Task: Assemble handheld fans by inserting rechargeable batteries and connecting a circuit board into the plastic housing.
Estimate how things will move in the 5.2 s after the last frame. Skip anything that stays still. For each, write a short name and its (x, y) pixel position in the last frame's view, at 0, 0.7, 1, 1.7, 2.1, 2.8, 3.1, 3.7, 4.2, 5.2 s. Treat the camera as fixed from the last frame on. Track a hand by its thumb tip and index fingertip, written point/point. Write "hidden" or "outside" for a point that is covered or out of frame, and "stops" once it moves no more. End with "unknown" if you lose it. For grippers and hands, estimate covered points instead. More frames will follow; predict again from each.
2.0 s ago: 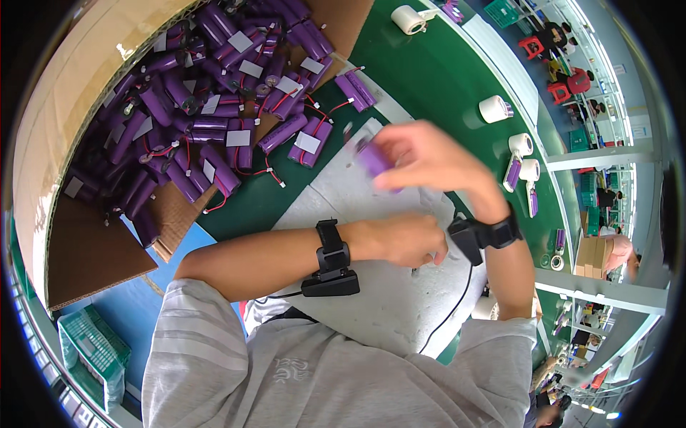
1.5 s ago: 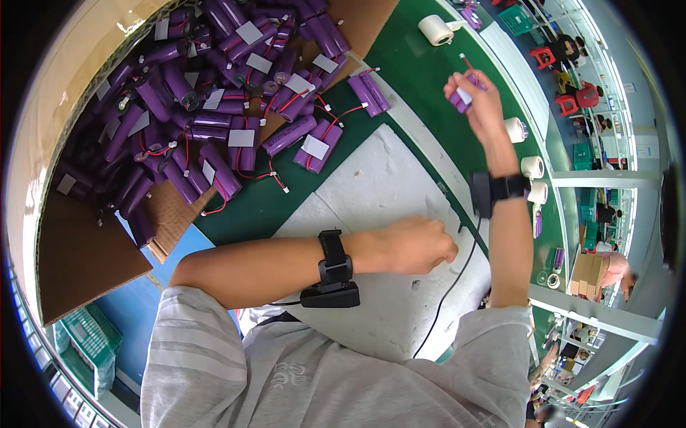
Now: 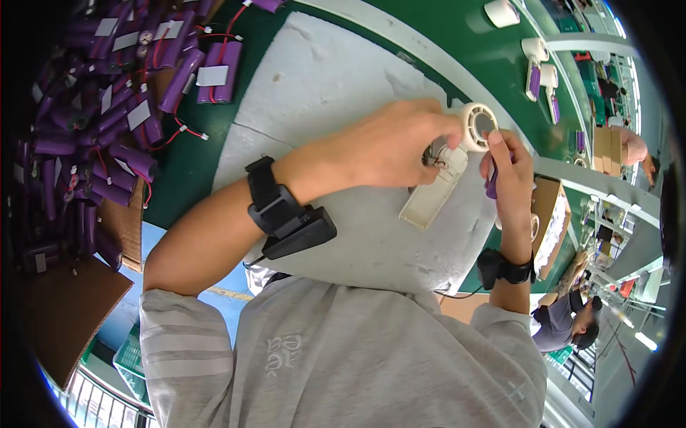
purple battery pack: (493, 180) (469, 207) (459, 213) (482, 215) (474, 207) (474, 208) (475, 209) (469, 214) (469, 197) (474, 199)
small green circuit board: (431, 157) (425, 157) (430, 166) (426, 167) (427, 166) (440, 157) (440, 160) (445, 166) (451, 172) (451, 172)
left hand: (440, 174)/(448, 147) (423, 188)/(442, 163) (420, 186)/(442, 168) (421, 185)/(442, 174) (424, 188)/(446, 175) (424, 181)/(449, 153) (425, 181)/(447, 155) (419, 179)/(459, 157) (420, 173)/(455, 159) (422, 179)/(455, 165)
right hand: (489, 135)/(487, 148) (433, 188)/(456, 191) (431, 191)/(448, 194) (443, 199)/(456, 183) (440, 187)/(450, 176) (440, 190)/(449, 180) (442, 189)/(450, 181) (435, 195)/(444, 187) (435, 187)/(464, 164) (442, 183)/(461, 163)

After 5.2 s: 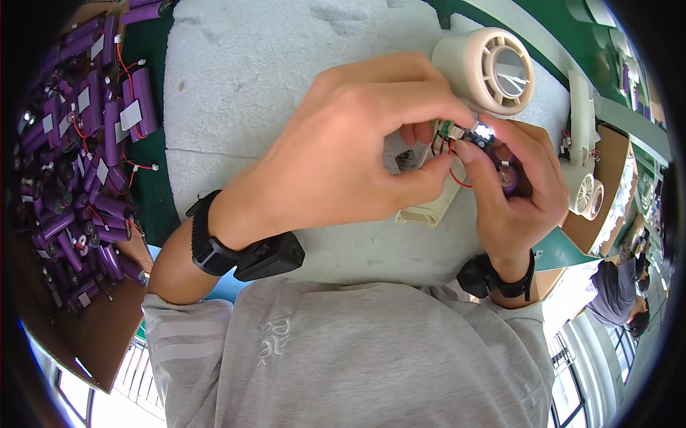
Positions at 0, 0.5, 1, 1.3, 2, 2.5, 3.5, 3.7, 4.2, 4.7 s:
purple battery pack: (506, 175) (514, 178) (505, 183) (503, 187) (503, 194) (486, 141) (478, 141) (471, 141) (487, 147) (486, 139)
cream handheld fan housing: (463, 126) (462, 124) (459, 125) (459, 125) (462, 129) (443, 97) (443, 90) (431, 92) (438, 87) (438, 79)
small green circuit board: (466, 133) (469, 136) (460, 143) (454, 140) (455, 147) (439, 106) (438, 102) (427, 106) (434, 102) (436, 92)
left hand: (421, 148)/(467, 123) (423, 161)/(468, 122) (419, 154)/(464, 122) (424, 154)/(466, 120) (433, 156)/(463, 146) (396, 120)/(439, 99) (400, 116)/(444, 96) (396, 117)/(441, 97) (405, 112)/(445, 95) (403, 104)/(444, 84)
right hand: (458, 149)/(481, 118) (466, 152)/(482, 130) (465, 152)/(479, 130) (465, 153)/(480, 133) (482, 199)/(482, 135) (505, 147)/(516, 127) (497, 158)/(504, 152) (488, 156)/(492, 148) (538, 130)/(545, 114) (474, 148)/(489, 84)

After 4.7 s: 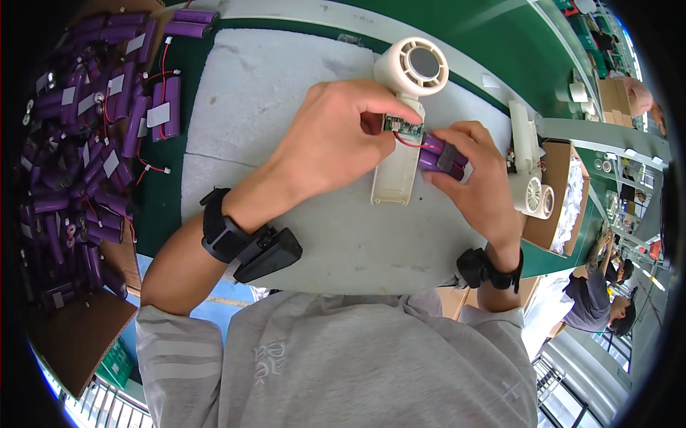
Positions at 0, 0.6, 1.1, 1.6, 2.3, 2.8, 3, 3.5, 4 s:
purple battery pack: (442, 156) (436, 202) (443, 208) (403, 190) (402, 182) (401, 178) (402, 176) (396, 165) (395, 167)
small green circuit board: (403, 126) (401, 132) (408, 134) (413, 133) (413, 136) (408, 135) (406, 134) stops
left hand: (379, 137)/(409, 120) (371, 146)/(406, 123) (378, 151)/(409, 124) (385, 149)/(415, 127) (394, 147)/(415, 127) (397, 145)/(416, 126) (401, 146)/(419, 124) (391, 170)/(423, 124) (387, 169)/(418, 122)
right hand: (434, 172)/(442, 119) (452, 245)/(414, 154) (441, 245)/(438, 166) (407, 224)/(402, 172) (405, 209)/(415, 187) (401, 210)/(413, 183) (400, 209)/(413, 182) (392, 207)/(413, 196) (394, 209)/(418, 201)

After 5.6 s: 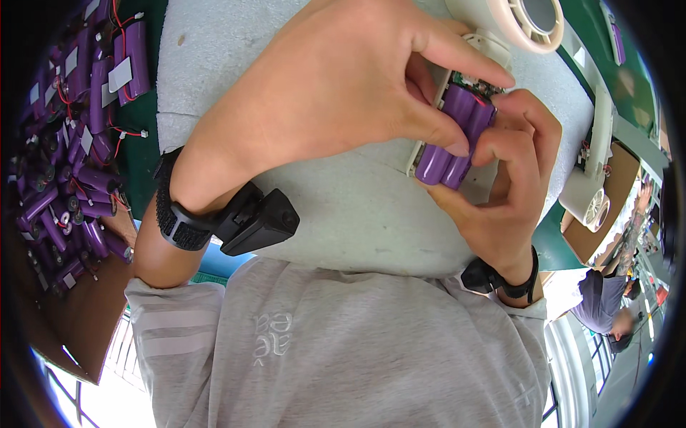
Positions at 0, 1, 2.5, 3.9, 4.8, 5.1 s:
purple battery pack: (130, 63) (130, 63) (130, 63) (110, 97) (521, 157) (516, 144)
left hand: (480, 141)/(529, 71) (456, 122)/(501, 68) (489, 42)/(498, 13) (480, 70)/(471, 51) (446, 106)/(458, 83) (439, 113)/(456, 96)
right hand: (425, 173)/(471, 158) (439, 165)/(488, 96) unknown

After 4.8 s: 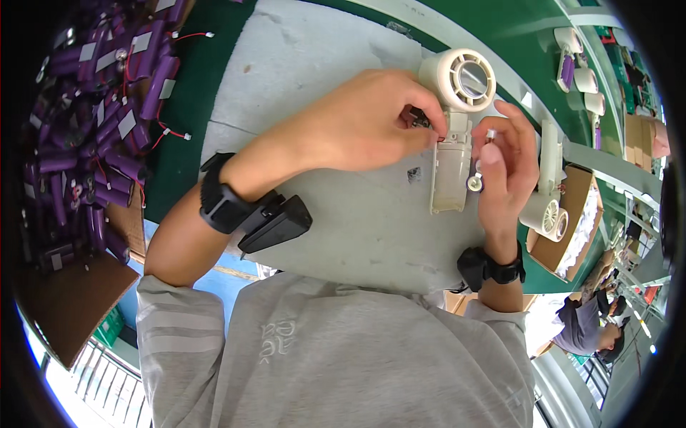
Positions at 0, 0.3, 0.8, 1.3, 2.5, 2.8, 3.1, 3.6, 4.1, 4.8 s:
purple battery pack: (479, 177) (475, 170) (475, 178) (471, 179) (490, 169) (489, 171) (483, 177) (488, 174) (486, 176) (460, 178)
small green circuit board: (419, 118) (422, 120) (427, 125) (429, 133) (424, 123) (428, 122) (431, 125) (442, 124) (450, 120) (456, 126)
left hand: (424, 146)/(433, 130) (420, 150)/(431, 137) (433, 151)/(434, 139) (423, 155)/(434, 145) (440, 141)/(432, 137) (433, 148)/(439, 137) (421, 150)/(451, 124) (422, 140)/(455, 114) (433, 134)/(480, 133) (429, 138)/(468, 109)
right hand: (481, 141)/(490, 115) (442, 158)/(455, 128) (433, 164)/(442, 150) (432, 163)/(439, 155) (453, 156)/(455, 143) (446, 153)/(449, 139) (439, 164)/(441, 150) (448, 154)/(448, 143) (447, 154)/(451, 146) (448, 146)/(472, 111)

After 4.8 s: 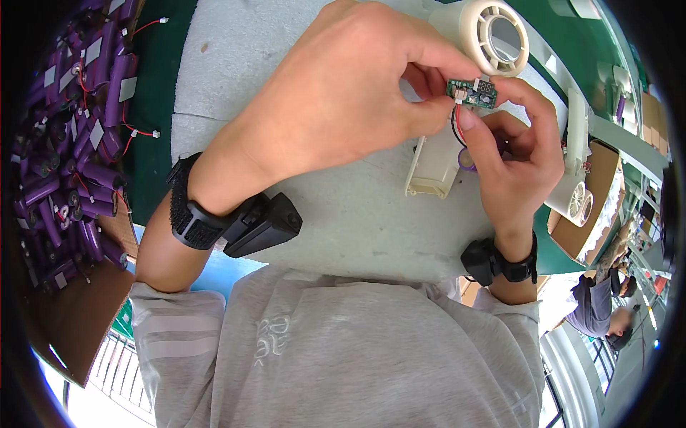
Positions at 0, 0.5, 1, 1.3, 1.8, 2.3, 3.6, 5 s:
purple battery pack: (477, 156) (479, 155) (480, 157) (482, 159) (480, 161) (479, 162) (489, 132) (484, 130)
cream handheld fan housing: (457, 103) (457, 103) (455, 100) (457, 99) (457, 96) (456, 98) (454, 85) (430, 76)
small green circuit board: (472, 93) (474, 98) (470, 100) (472, 100) (461, 106) (464, 102) (451, 89) (427, 88)
left hand: (437, 110)/(487, 72) (424, 100)/(469, 81) (449, 110)/(475, 74) (460, 116)/(480, 78) (433, 112)/(447, 83) (424, 118)/(451, 94) (450, 96)/(514, 94) (396, 103)/(435, 85)
right hand: (462, 117)/(490, 75) (465, 113)/(482, 72) (463, 116)/(480, 78) (467, 114)/(485, 82) (461, 118)/(471, 96) (468, 115)/(476, 91) (504, 158)/(509, 149) (509, 321)/(501, 310)

